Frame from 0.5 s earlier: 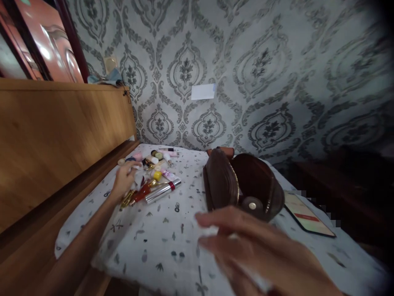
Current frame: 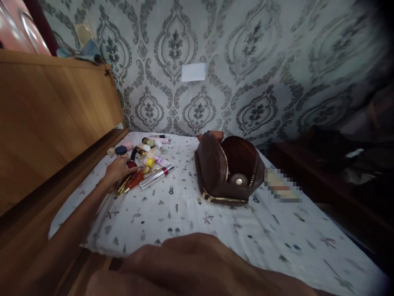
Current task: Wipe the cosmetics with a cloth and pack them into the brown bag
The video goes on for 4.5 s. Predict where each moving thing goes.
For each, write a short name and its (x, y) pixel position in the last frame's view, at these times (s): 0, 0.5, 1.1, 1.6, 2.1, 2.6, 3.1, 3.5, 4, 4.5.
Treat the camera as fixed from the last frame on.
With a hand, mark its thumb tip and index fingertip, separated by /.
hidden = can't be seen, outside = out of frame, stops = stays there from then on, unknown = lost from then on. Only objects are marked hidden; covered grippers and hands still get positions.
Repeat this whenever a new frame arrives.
white wiping cloth: hidden hidden (175, 192) (178, 193) (181, 194) (188, 191) (195, 188) (190, 185) (179, 190) (178, 192)
amber jar with dark red lid: (131, 165) (135, 167) (186, 190) (195, 197) (188, 189) (187, 189) (193, 186) (195, 186) (190, 184) (186, 188)
left hand: (138, 167)/(132, 162) (138, 171)/(137, 165) (184, 187)/(188, 178) (195, 194)/(203, 186) (186, 188)/(187, 178) (182, 187)/(187, 177) (185, 196)/(201, 188) (184, 192)/(196, 181) (186, 192)/(182, 170) (185, 195)/(185, 176)

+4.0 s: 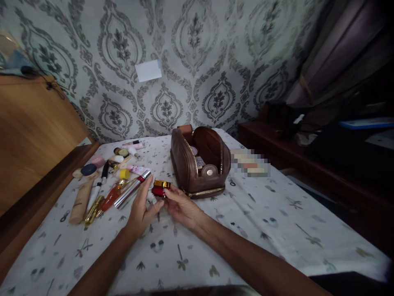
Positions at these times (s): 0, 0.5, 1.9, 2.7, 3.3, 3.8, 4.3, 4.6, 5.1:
white wiping cloth: (151, 200) (152, 201) (151, 204) (138, 202) (204, 195) (210, 205) (208, 208) (209, 207) (209, 204)
amber jar with dark red lid: (161, 189) (159, 195) (164, 192) (190, 167) (213, 146) (203, 173) (201, 172) (200, 170) (203, 172)
left hand: (159, 199)/(151, 176) (161, 202)/(156, 181) (155, 197)/(158, 188) (143, 200)/(147, 200) (205, 196)/(208, 173) (206, 212)/(215, 178) (202, 216)/(216, 184) (204, 215)/(215, 182) (206, 211)/(214, 178)
right hand: (164, 190)/(162, 184) (160, 196)/(162, 187) (161, 199)/(165, 185) unknown

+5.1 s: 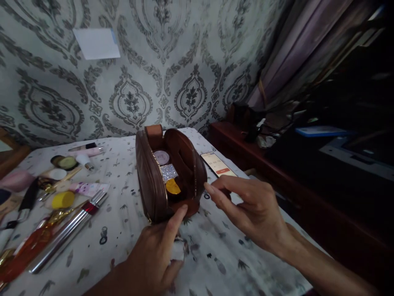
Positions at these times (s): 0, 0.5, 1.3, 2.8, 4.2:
white wiping cloth: (177, 249) (164, 258) (107, 236) hidden hidden
left hand: (175, 254)/(184, 207) (163, 264)/(169, 213) (107, 231)/(112, 231) (101, 225)/(104, 222) (74, 182)/(81, 174)
right hand: (205, 184)/(213, 202) (172, 231)/(179, 245) (93, 251)/(104, 257) (87, 257)/(100, 250) (91, 255)/(101, 250)

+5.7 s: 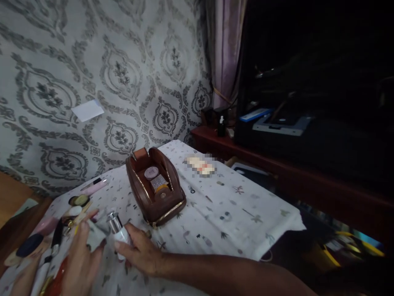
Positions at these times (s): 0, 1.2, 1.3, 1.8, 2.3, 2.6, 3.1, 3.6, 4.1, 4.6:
white wiping cloth: (95, 236) (110, 237) (110, 235) (121, 218) (118, 237) (120, 248) (112, 252) (116, 257) (112, 262) hidden
white bottle with silver cap: (120, 235) (124, 228) (125, 225) (126, 219) (119, 232) (119, 242) (125, 235) (128, 235) (120, 245) (124, 240)
left hand: (93, 219)/(101, 213) (105, 219)/(112, 221) (102, 221)/(111, 219) (111, 224)/(118, 220) (107, 225)/(114, 223) (111, 227)/(117, 230) (107, 227)/(120, 229) (109, 235)/(122, 233) (100, 235)/(110, 232) unknown
right hand: (114, 248)/(118, 246) (115, 247)/(119, 229) (115, 243)/(120, 226) (116, 234)/(117, 216) (118, 227)/(121, 211) (111, 237)/(115, 221) (107, 242)/(118, 229) (103, 252)/(119, 240) (110, 265)/(115, 245) (110, 257)/(121, 233)

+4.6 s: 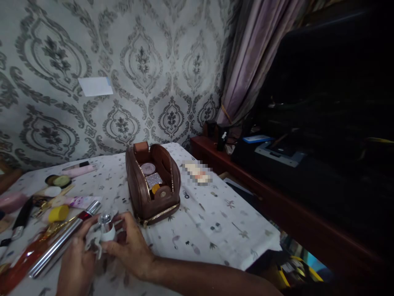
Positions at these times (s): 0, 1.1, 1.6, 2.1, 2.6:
white bottle with silver cap: (108, 232) (99, 236) (100, 243) (100, 239) (101, 239)
right hand: (95, 250)/(109, 224) (94, 257)/(94, 250) (102, 258)/(99, 254) (96, 244)/(94, 246) (95, 248)/(95, 243)

